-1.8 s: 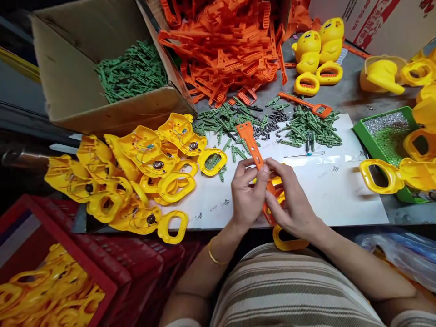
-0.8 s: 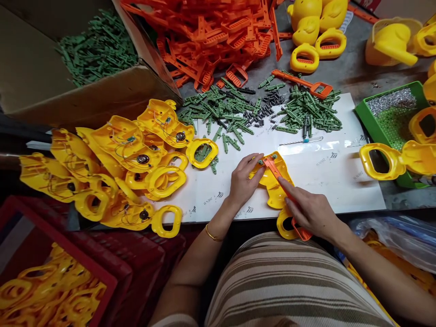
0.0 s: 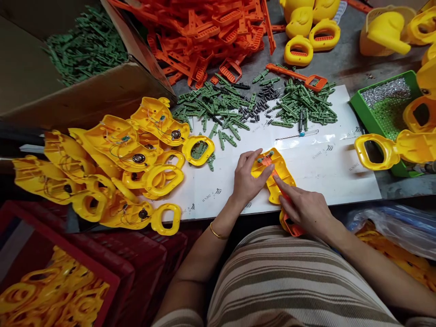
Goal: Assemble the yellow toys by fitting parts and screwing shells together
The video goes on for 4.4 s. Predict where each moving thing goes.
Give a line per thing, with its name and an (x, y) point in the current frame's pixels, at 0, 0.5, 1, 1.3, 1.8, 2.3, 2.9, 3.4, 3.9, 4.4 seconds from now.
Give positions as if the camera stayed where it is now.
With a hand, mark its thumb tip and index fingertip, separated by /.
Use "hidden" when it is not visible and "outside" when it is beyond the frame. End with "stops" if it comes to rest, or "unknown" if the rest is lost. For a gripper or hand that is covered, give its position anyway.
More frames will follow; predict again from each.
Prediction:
orange plastic trigger lever: (281, 190) (282, 188) (285, 183) (289, 185) (277, 198) (274, 204) (276, 204) (274, 199) (282, 199) (287, 219)
yellow duck shell half: (277, 183) (283, 181) (285, 178) (287, 179) (274, 187) (269, 193) (267, 197) (269, 200) (267, 204) (269, 210)
small black spring: hidden hidden hidden hidden hidden (266, 114) (267, 186) (265, 185) hidden hidden
left hand: (270, 165)/(264, 150) (277, 165)/(267, 150) (280, 164)/(271, 150) (282, 165)/(271, 150) (270, 170)/(265, 157) (262, 175)/(258, 164) (260, 178)/(256, 167) (263, 184)/(256, 172) (265, 196)/(257, 180) (266, 202)/(259, 184)
right hand: (283, 198)/(274, 179) (283, 203)/(285, 193) (291, 196)/(290, 191) (292, 194)/(291, 190) (287, 139)/(279, 137) (269, 117)/(265, 117) (268, 188)/(268, 183) (265, 190)/(264, 184) (266, 193)/(261, 193) (265, 196)/(260, 200)

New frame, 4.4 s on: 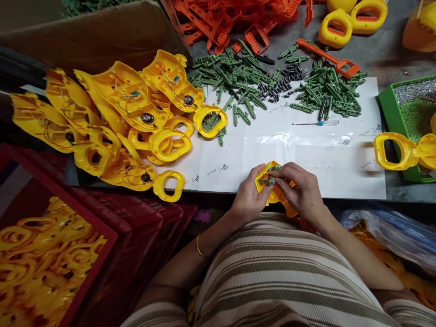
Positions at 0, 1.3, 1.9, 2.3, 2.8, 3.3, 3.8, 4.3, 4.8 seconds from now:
orange plastic trigger lever: (290, 202) (293, 185) (294, 186) (293, 185) (290, 184) (290, 182) (289, 189) (282, 186) (283, 189)
yellow duck shell half: (274, 191) (277, 186) (277, 180) (275, 181) (272, 181) (273, 184) (280, 184) (275, 176) (277, 182)
small black spring: hidden (276, 177) hidden hidden hidden hidden (269, 171) (268, 161) (265, 158)
left hand: (272, 183)/(267, 166) (272, 176)/(275, 176) (272, 172)/(271, 175) (267, 178)/(263, 155) (267, 173)/(263, 157) (268, 177)/(269, 158) (268, 175)/(266, 154) (259, 161)/(260, 144) (267, 163)/(268, 147)
right hand: (274, 176)/(269, 178) (278, 180)/(280, 182) (278, 179)/(275, 177) (276, 176)/(274, 173) (272, 176)/(269, 175) (272, 173)/(268, 172) (281, 169)/(276, 158) (274, 172)/(286, 140) (269, 161)/(262, 158)

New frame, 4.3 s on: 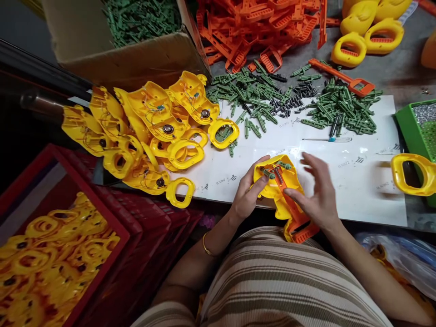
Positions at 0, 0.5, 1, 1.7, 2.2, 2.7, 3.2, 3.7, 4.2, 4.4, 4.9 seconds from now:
orange plastic trigger lever: (291, 203) (291, 207) (283, 201) (251, 213) (247, 198) (271, 195) (273, 196) (275, 195) (273, 201) (268, 201) (270, 195)
yellow duck shell half: (284, 193) (286, 199) (278, 190) (246, 202) (241, 187) (266, 185) (269, 185) (271, 184) (269, 189) (263, 190) (264, 183)
yellow duck shell half with wired speaker: (199, 105) (199, 105) (199, 105) (196, 111) (279, 151) (294, 159) (293, 153) (300, 156) (310, 163) (312, 167) (322, 173)
small black spring: (278, 176) (275, 173) (273, 170) (237, 180) (233, 169) (265, 167) (270, 168) (271, 165) (267, 174) (258, 172) (257, 162)
left hand: (269, 176)/(270, 158) (277, 179)/(279, 162) (266, 170)/(269, 155) (217, 172)/(237, 167) (206, 159)/(232, 153) (238, 150)/(257, 148) (246, 151)/(265, 153) (248, 148)/(267, 147) (243, 154)/(265, 153) (236, 159)/(263, 160) (235, 150)/(261, 147)
right hand: (284, 189)/(297, 159) (279, 178)/(272, 175) (295, 164)/(292, 145) (225, 127)/(220, 123) (310, 173)/(301, 164) (292, 177)/(292, 177) (302, 171)/(297, 176) (314, 156)/(310, 149) (311, 167)/(297, 156) (320, 168)/(299, 161) (333, 167)/(304, 165)

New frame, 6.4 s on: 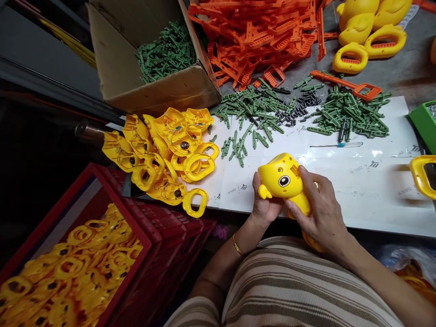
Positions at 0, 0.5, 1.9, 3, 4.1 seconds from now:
yellow duck shell half: (267, 188) (262, 179) (265, 177) (265, 178) (265, 164)
yellow duck shell half with wired speaker: (292, 189) (287, 193) (290, 193) (290, 195) (281, 188)
left hand: (255, 167)/(281, 165) (248, 183)/(278, 172) (252, 192)/(280, 173) (260, 198)/(273, 163) (267, 174)/(279, 160)
right hand: (288, 201)/(301, 165) (284, 208)/(293, 176) (291, 212)/(305, 173) (292, 214)/(302, 174) (277, 208)/(285, 169)

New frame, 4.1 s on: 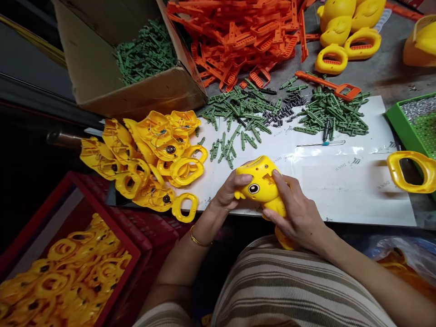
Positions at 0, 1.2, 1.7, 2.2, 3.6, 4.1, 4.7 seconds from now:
orange plastic trigger lever: hidden (295, 244) (295, 246) (304, 227) (299, 209) (304, 216) (292, 204)
yellow duck shell half: (252, 167) (280, 174) (278, 177) (298, 176) (288, 167) (290, 175) (264, 163)
yellow duck shell half with wired speaker: (268, 191) (286, 207) (284, 208) (300, 179) (291, 169) (293, 175) (264, 159)
left hand: (253, 178)/(266, 162) (289, 208)/(284, 172) (283, 197)/(277, 171) (289, 186)/(284, 163) (308, 188)/(294, 169) (309, 193)/(296, 174) (263, 166)/(269, 159)
right hand: (266, 210)/(272, 171) (296, 210)/(284, 186) (289, 200)/(283, 191) (310, 173)/(291, 177) (314, 140)/(287, 149) (319, 144)/(289, 152) (291, 183)/(287, 183)

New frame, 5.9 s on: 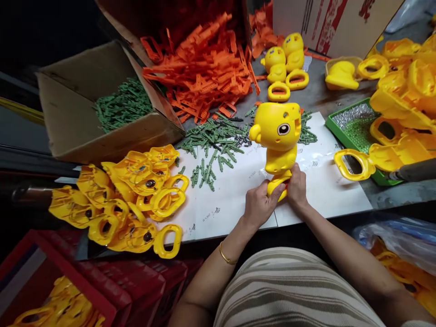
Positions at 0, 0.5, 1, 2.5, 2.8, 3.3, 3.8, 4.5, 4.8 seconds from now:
orange plastic trigger lever: hidden (272, 217) hidden (266, 184) (261, 153) (271, 120) (280, 89) stops
yellow duck shell half: (280, 148) (261, 178) (260, 188) (248, 143) (250, 110) (269, 62) (271, 71) stops
yellow duck shell half with wired speaker: (281, 149) (263, 180) (265, 207) (250, 147) (252, 113) (269, 62) (270, 70) stops
yellow duck shell half: (346, 74) (346, 74) (346, 74) (346, 74) (346, 74) (346, 74) (342, 66) (261, 199) (267, 199)
left hand: (283, 184)/(275, 191) (226, 166)/(229, 185) (236, 203)/(244, 172) (254, 171)/(258, 174) (251, 143)/(253, 143) (253, 166)/(254, 169) (258, 176)/(260, 179) (247, 181)/(243, 175) (256, 184)/(247, 174)
right hand: (293, 159)/(284, 177) (279, 188)/(275, 209) (260, 215)/(262, 184) (274, 163)/(269, 176) (268, 128)/(266, 141) (273, 79)/(280, 74) (337, 73)/(335, 66) (285, 206)/(277, 198) (254, 150)/(252, 150)

